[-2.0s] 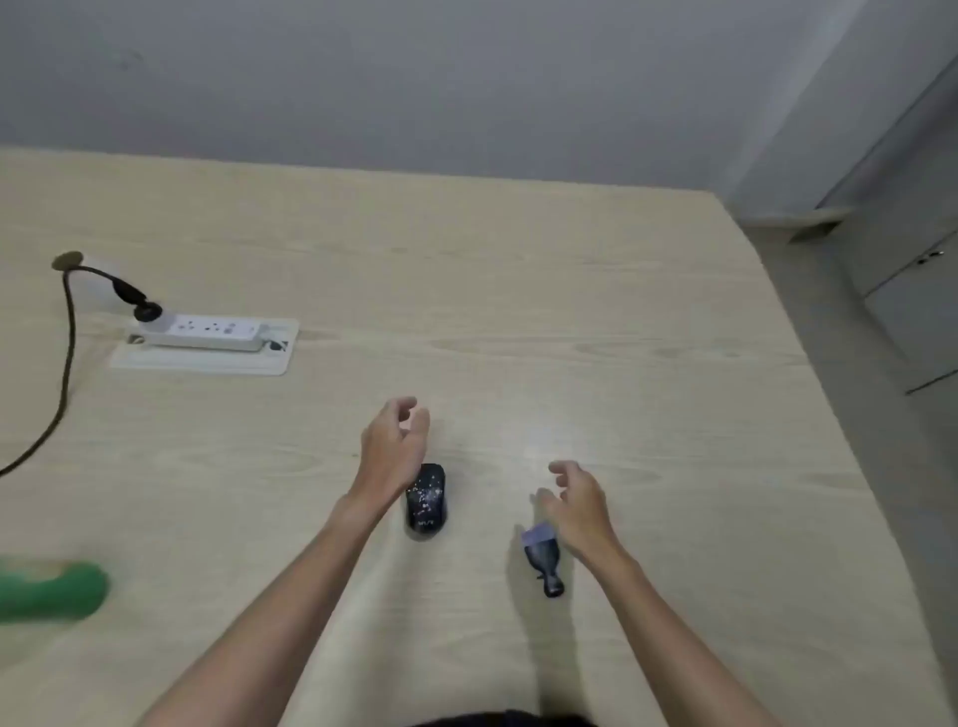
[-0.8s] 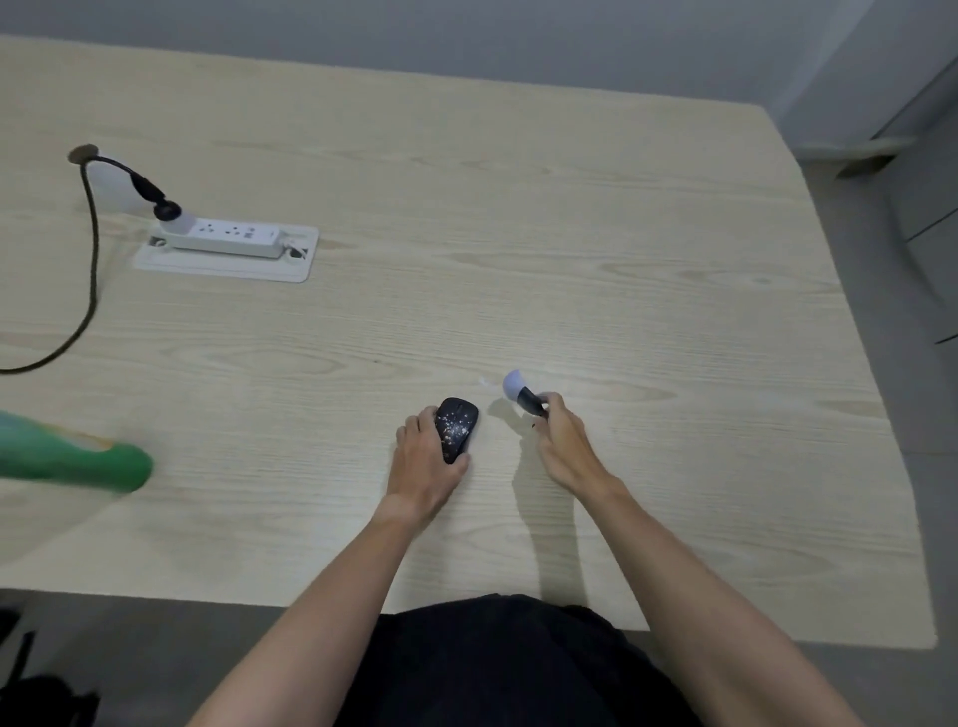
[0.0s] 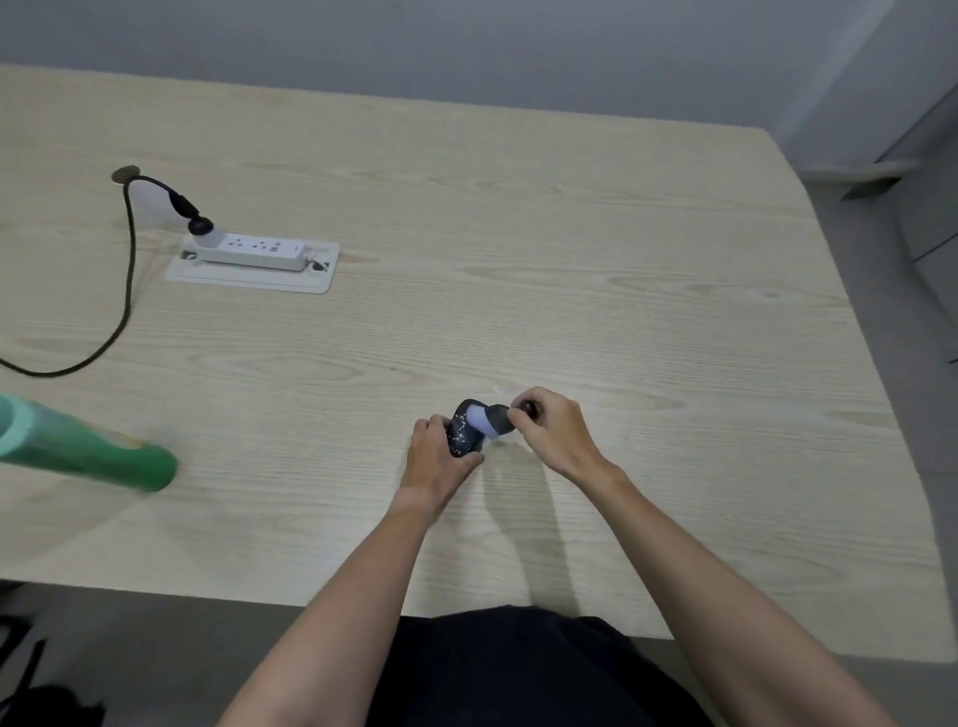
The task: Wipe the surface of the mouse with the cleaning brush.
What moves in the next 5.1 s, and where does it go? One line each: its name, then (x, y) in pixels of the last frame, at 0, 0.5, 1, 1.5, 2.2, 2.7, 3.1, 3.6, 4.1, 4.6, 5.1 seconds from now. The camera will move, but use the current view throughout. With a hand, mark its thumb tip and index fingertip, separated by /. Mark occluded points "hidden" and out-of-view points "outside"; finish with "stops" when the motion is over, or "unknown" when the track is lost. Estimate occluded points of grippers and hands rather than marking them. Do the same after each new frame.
small cleaning brush with lavender bristles: (500, 418) (499, 418) (488, 414) (480, 400) (463, 403) (472, 426) (482, 404) (510, 395) (513, 394) (480, 404) (491, 385)
left hand: (482, 454)/(455, 429) (475, 463)/(448, 437) (478, 464)/(449, 440) (476, 465)/(452, 439) (475, 462)/(449, 434) (471, 454)/(452, 434) (472, 445)/(453, 433) (472, 448)/(448, 434) (467, 452)/(448, 433) (465, 454)/(450, 426) (460, 458)/(451, 425)
right hand: (515, 412)/(512, 415) (514, 412)/(516, 415) (507, 407)/(508, 412) (492, 399)/(497, 403) (471, 400)/(478, 405) (489, 422)/(488, 419) (497, 403)/(500, 402) (522, 395)/(526, 398) (524, 395)/(530, 399) (496, 397)/(501, 402) (507, 382)/(514, 390)

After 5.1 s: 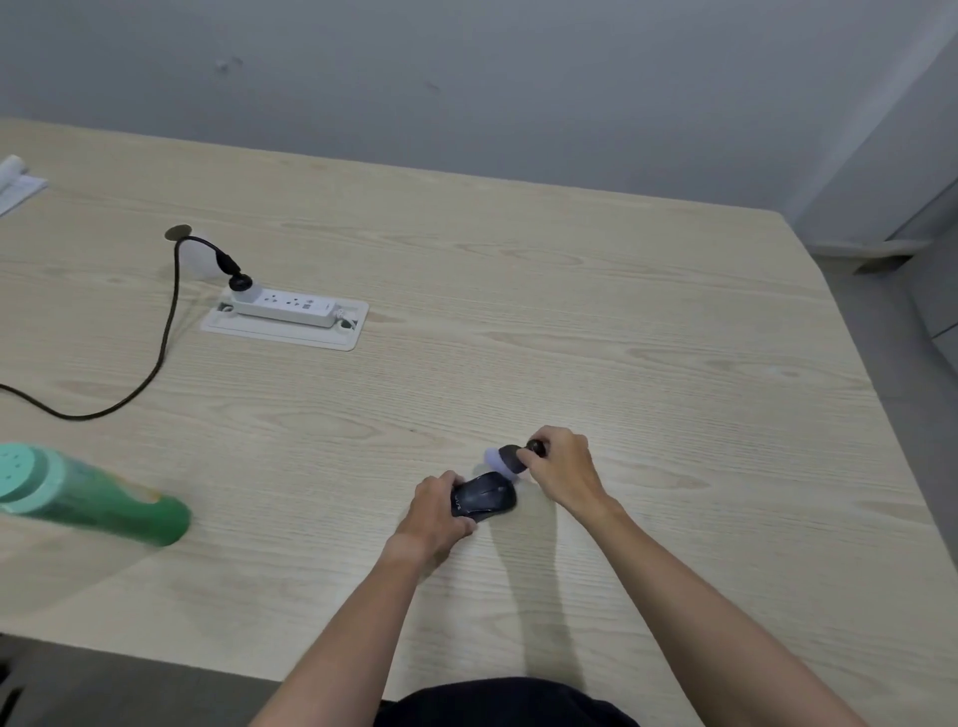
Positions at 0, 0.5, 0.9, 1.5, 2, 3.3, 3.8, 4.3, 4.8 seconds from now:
black computer mouse: (482, 496) (479, 491) (479, 485) (477, 481) (477, 487) (489, 497) (487, 486) (492, 476) (492, 474)
small cleaning brush with lavender bristles: (512, 457) (496, 492) (509, 465) (525, 454) (513, 468) (498, 474) (527, 472) (519, 480) (527, 476)
left hand: (475, 529)/(467, 492) (480, 521)/(469, 498) (483, 516)/(461, 499) (483, 512)/(458, 497) (480, 519)/(460, 496) (464, 522)/(473, 490) (455, 505)/(470, 470) (456, 490)/(486, 446) (468, 486)/(487, 448)
right hand: (527, 454)/(534, 463) (507, 485)/(519, 489) (511, 470)/(524, 475) (528, 458)/(542, 466) (523, 460)/(533, 468) (507, 461)/(523, 466) (535, 468)/(547, 473) (532, 474)/(540, 478) (538, 486)/(551, 486)

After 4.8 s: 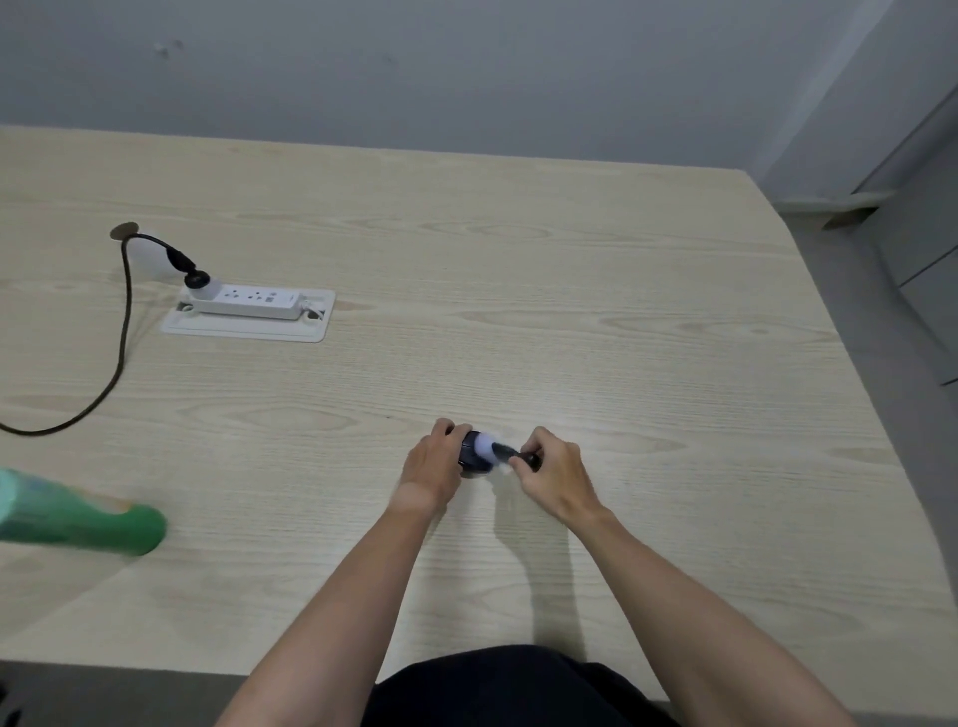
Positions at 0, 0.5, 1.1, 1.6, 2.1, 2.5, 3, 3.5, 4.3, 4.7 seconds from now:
small cleaning brush with lavender bristles: (504, 453) (502, 450) (501, 446) (494, 463) (501, 429) (491, 437) (506, 431) (474, 432) (500, 429) (502, 421)
left hand: (448, 468)/(464, 429) (448, 463)/(469, 436) (477, 467)/(474, 447) (477, 479)/(448, 426) (490, 478)/(455, 436) (493, 475)/(456, 436) (486, 482)/(449, 450) (477, 489)/(452, 464) (471, 492)/(453, 460) (462, 492)/(453, 458)
right hand: (516, 462)/(529, 461) (516, 452)/(529, 453) (513, 446)/(517, 449) (505, 453)/(507, 456) (509, 424)/(514, 430) (505, 432)/(507, 436) (514, 423)/(518, 429) (484, 423)/(489, 429) (503, 420)/(515, 431) (506, 414)/(513, 422)

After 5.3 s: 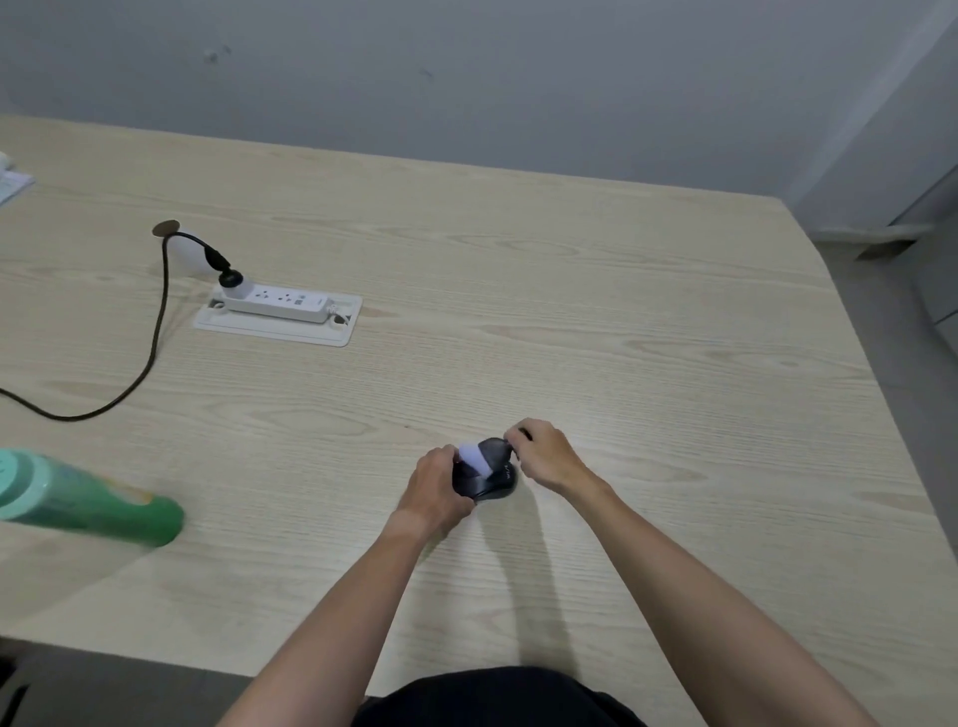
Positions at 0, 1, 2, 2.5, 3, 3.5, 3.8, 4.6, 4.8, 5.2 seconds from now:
left hand: (467, 503)/(463, 468) (459, 501)/(452, 461) (461, 501)/(455, 465) (525, 486)/(453, 473) (509, 491)/(461, 461) (487, 511)/(467, 460) (488, 511)/(452, 465) (497, 509)/(465, 487) stops
right hand: (514, 431)/(512, 445) (516, 441)/(525, 452) (504, 432)/(517, 446) (492, 430)/(504, 441) (507, 431)/(523, 447) (503, 429)/(526, 449) (508, 430)/(526, 449) (500, 427)/(507, 434) (502, 421)/(511, 431) (494, 430)/(499, 437)

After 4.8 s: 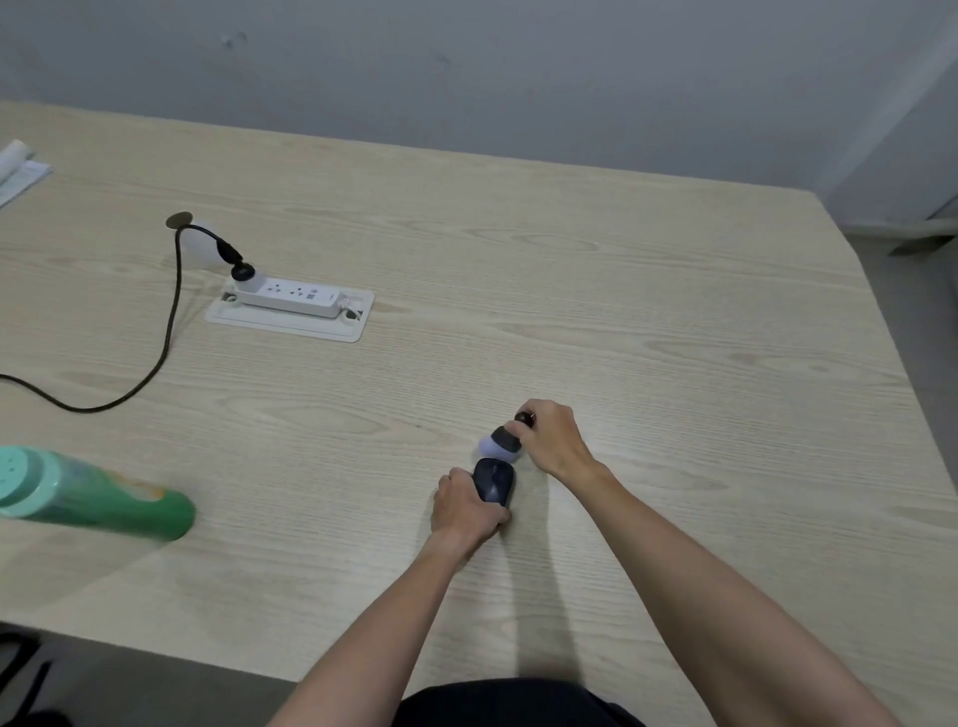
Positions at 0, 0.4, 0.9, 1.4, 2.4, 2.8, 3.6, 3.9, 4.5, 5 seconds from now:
small cleaning brush with lavender bristles: (506, 438) (494, 446) (513, 447) (534, 467) (529, 487) (539, 453) (505, 463) (506, 460) (502, 458) (534, 486)
left hand: (510, 516)/(476, 492) (510, 516)/(477, 491) (507, 520)/(475, 481) (503, 504)/(469, 474) (502, 505)/(468, 472) (501, 509)/(468, 469) (475, 511)/(473, 483) (470, 521)/(466, 494) (478, 533)/(461, 496) (465, 530)/(459, 494)
right hand: (515, 425)/(524, 434) (507, 434)/(511, 441) (530, 438)/(536, 449) (548, 470)/(554, 471) (550, 484)/(550, 483) (548, 453)/(553, 456) (513, 447)/(518, 454) (514, 446)/(520, 453) (509, 444)/(517, 451) (543, 475)/(550, 480)

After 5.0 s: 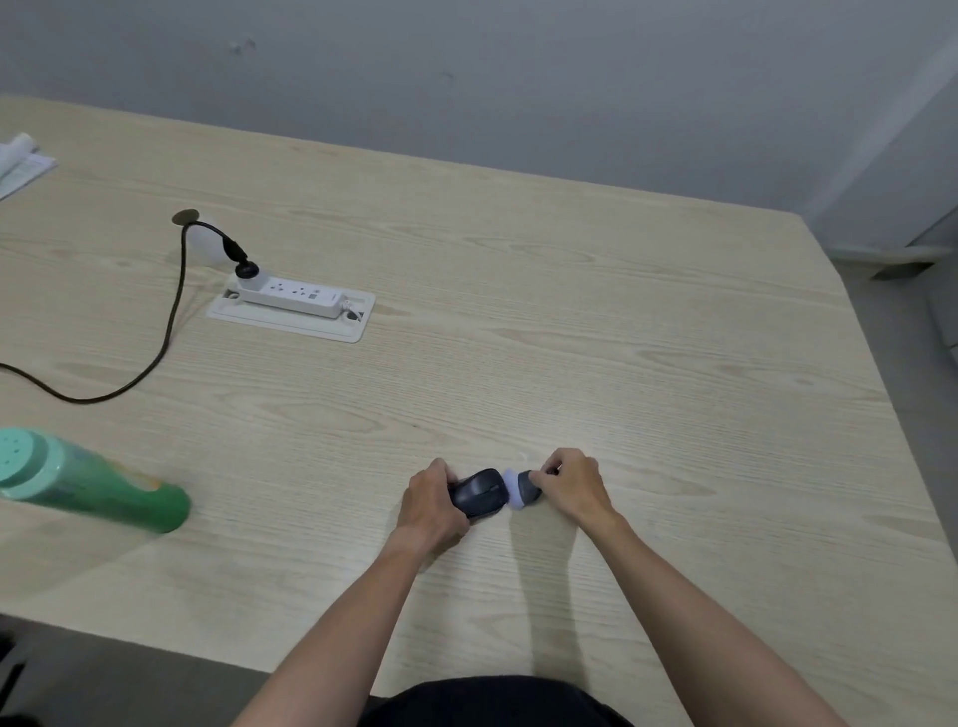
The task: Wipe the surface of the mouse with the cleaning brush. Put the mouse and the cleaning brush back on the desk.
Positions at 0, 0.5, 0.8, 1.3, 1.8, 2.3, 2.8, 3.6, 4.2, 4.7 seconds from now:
small cleaning brush with lavender bristles: (528, 486) (520, 485) (510, 454) (490, 479) (492, 471) (501, 463) (511, 450) (538, 462) (555, 486) (555, 492)
left hand: (460, 528)/(454, 492) (460, 530)/(452, 491) (459, 527)/(453, 488) (481, 530)/(473, 491) (468, 534)/(465, 498) (464, 529)/(465, 494) (467, 519)/(455, 488) (478, 507)/(444, 489) (494, 503)/(446, 495) (492, 511)/(449, 496)
right hand: (538, 475)/(544, 480) (531, 474)/(537, 478) (517, 438)/(520, 447) (490, 462)/(501, 469) (498, 456)/(509, 467) (509, 449)/(522, 464) (517, 438)/(524, 450) (554, 472)/(546, 475) (562, 510)/(567, 528) (597, 487)/(595, 517)

